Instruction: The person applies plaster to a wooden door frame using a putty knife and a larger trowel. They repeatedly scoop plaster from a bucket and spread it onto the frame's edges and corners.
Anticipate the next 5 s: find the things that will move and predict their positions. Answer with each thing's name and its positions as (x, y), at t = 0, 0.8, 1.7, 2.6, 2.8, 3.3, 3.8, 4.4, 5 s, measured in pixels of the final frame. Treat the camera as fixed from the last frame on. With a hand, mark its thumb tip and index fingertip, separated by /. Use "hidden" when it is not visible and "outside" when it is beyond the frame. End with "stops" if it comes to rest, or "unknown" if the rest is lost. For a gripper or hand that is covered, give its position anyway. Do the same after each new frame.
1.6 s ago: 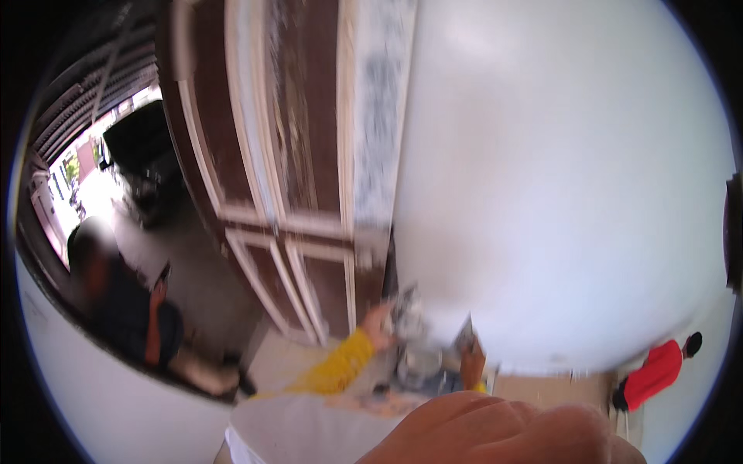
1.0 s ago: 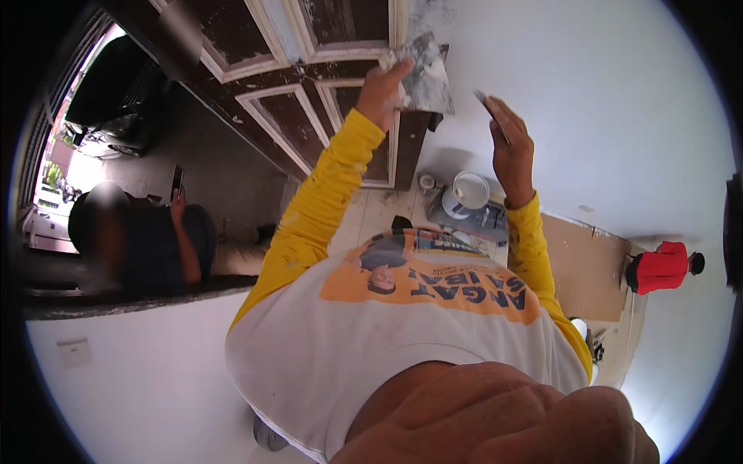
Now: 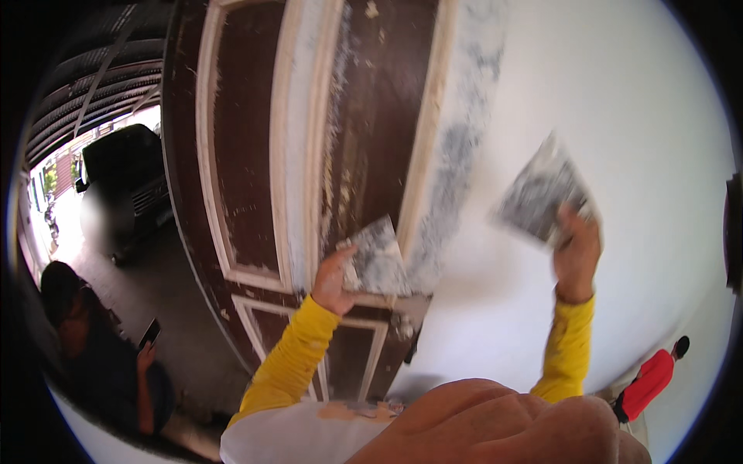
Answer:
wide plaster-covered metal scraper: (376, 260) (345, 244) (346, 241) (347, 248) stops
dark metal putty blade: (543, 195) outside hidden hidden hidden hidden hidden hidden hidden
left hand: (337, 255)/(347, 243) (329, 227)/(347, 229) stops
right hand: (551, 210)/(552, 182) outside outside outside outside outside outside outside outside

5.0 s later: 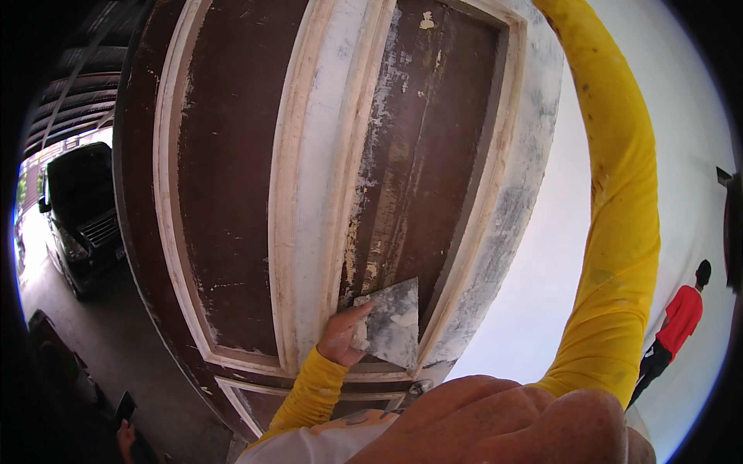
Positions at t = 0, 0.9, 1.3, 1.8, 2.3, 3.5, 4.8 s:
wide plaster-covered metal scraper: (390, 324) (392, 324) (394, 325) (393, 324) (394, 324) (391, 320) (371, 335)
dark metal putty blade: hidden (535, 13) hidden hidden hidden hidden (429, 348)
left hand: (364, 304)/(385, 301) (364, 307)/(383, 303) (369, 312)/(386, 304) (365, 317)/(380, 305) (368, 318)/(378, 303) (363, 303)/(382, 299) (369, 355)/(381, 325)
right hand: outside (548, 5)/outside outside outside outside outside (466, 336)/(446, 325)

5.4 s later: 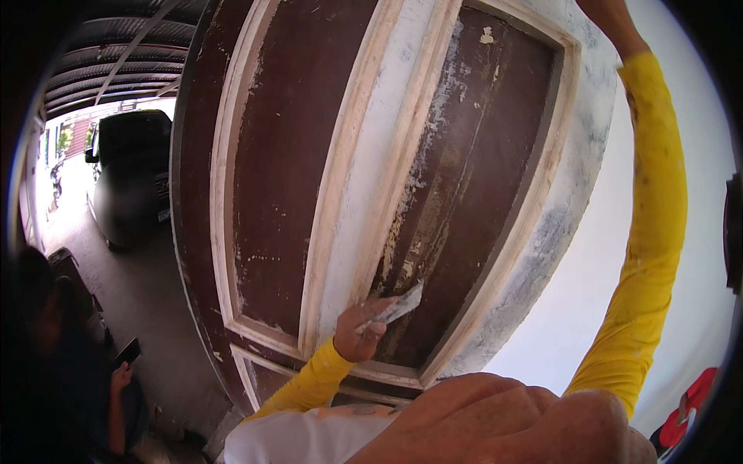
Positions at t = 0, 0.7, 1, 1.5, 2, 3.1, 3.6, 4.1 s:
dark metal putty blade: (521, 104) outside outside outside outside hidden hidden hidden

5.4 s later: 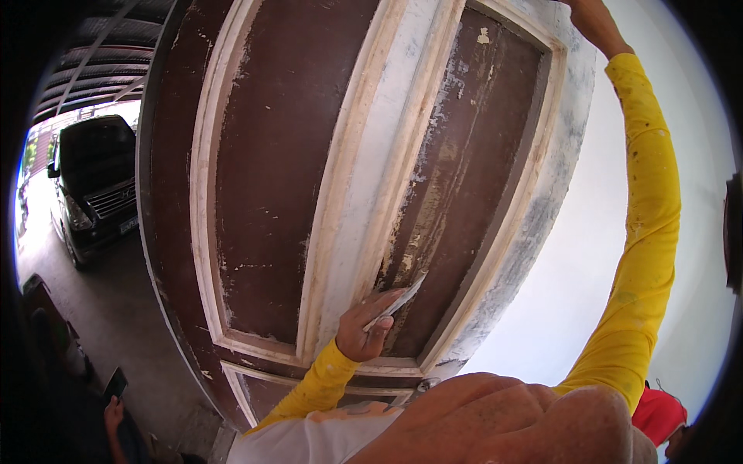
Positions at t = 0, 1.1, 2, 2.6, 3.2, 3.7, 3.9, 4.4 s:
wide plaster-covered metal scraper: (396, 304) (396, 304) (404, 194) (444, 203) (401, 237) (386, 261) (382, 263) (389, 272)
dark metal putty blade: hidden hidden (509, 225) (532, 144) hidden hidden hidden hidden
left hand: (391, 319)/(395, 291) (390, 321)/(399, 293) (381, 198)/(398, 172) (436, 211)/(426, 180) (395, 255)/(378, 228) (378, 274)/(374, 249) (374, 275)/(371, 251) (385, 287)/(380, 260)
right hand: (568, 1)/outside outside (524, 253)/(509, 248) (553, 179)/(524, 163) outside outside outside outside

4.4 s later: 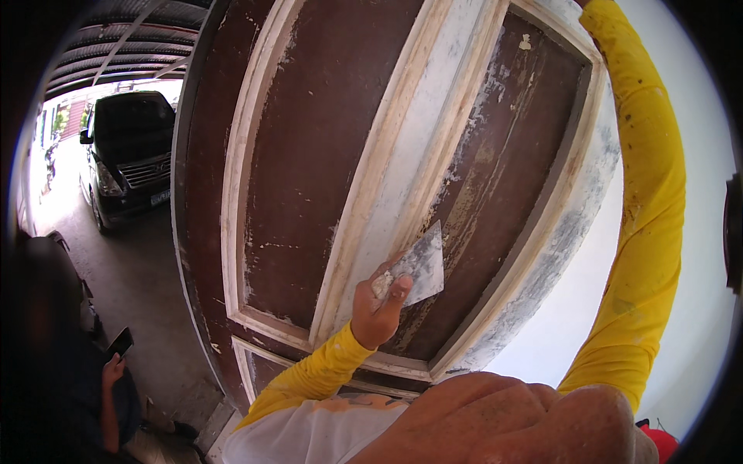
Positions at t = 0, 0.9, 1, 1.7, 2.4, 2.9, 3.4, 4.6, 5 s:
dark metal putty blade: hidden hidden hidden hidden hidden hidden hidden (604, 18) (613, 41)
left hand: (408, 281)/(406, 255) (406, 280)/(403, 255) (405, 279)/(403, 255) (396, 276)/(396, 252) (396, 273)/(400, 251) (396, 275)/(410, 268) (397, 276)/(411, 271) (401, 277)/(412, 273) (396, 275)/(407, 265)
right hand: outside outside outside outside outside outside outside (635, 45)/(593, 24) outside

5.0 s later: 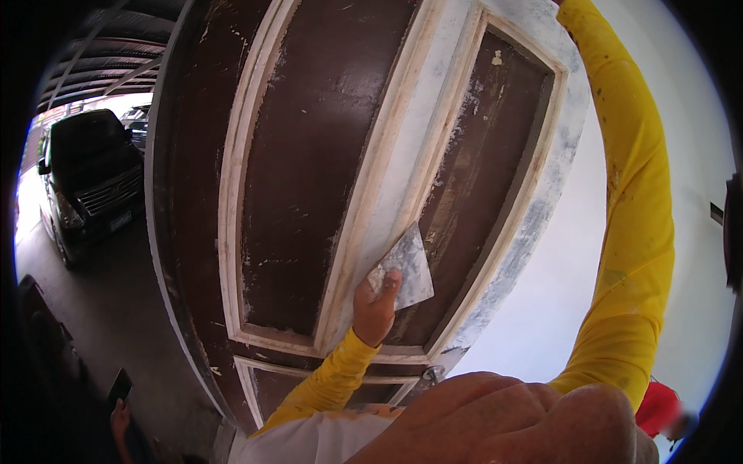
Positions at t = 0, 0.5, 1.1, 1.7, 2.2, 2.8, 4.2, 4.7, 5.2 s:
wide plaster-covered metal scraper: (404, 269) (433, 295) (496, 333) (442, 354) (442, 346) (526, 374) (480, 422) (443, 460) outside
dark metal putty blade: (577, 53) (588, 99) (566, 290) (603, 216) (618, 165) (564, 356) (494, 428) (453, 458) outside
left hand: (395, 273)/(400, 263) (419, 295)/(425, 281) (485, 334)/(492, 315) (431, 354)/(430, 334) (433, 352)/(437, 335) (520, 372)/(517, 357) (479, 410)/(479, 407) (446, 452)/(445, 454) (426, 450)/(420, 463)
right hand: outside (589, 128)/(579, 98) (569, 306)/(553, 295) (567, 47)/(545, 29) (623, 181)/(633, 161) (568, 363)/(567, 348) (497, 441)/(491, 429) (459, 449)/(456, 440) (458, 459)/(457, 459)

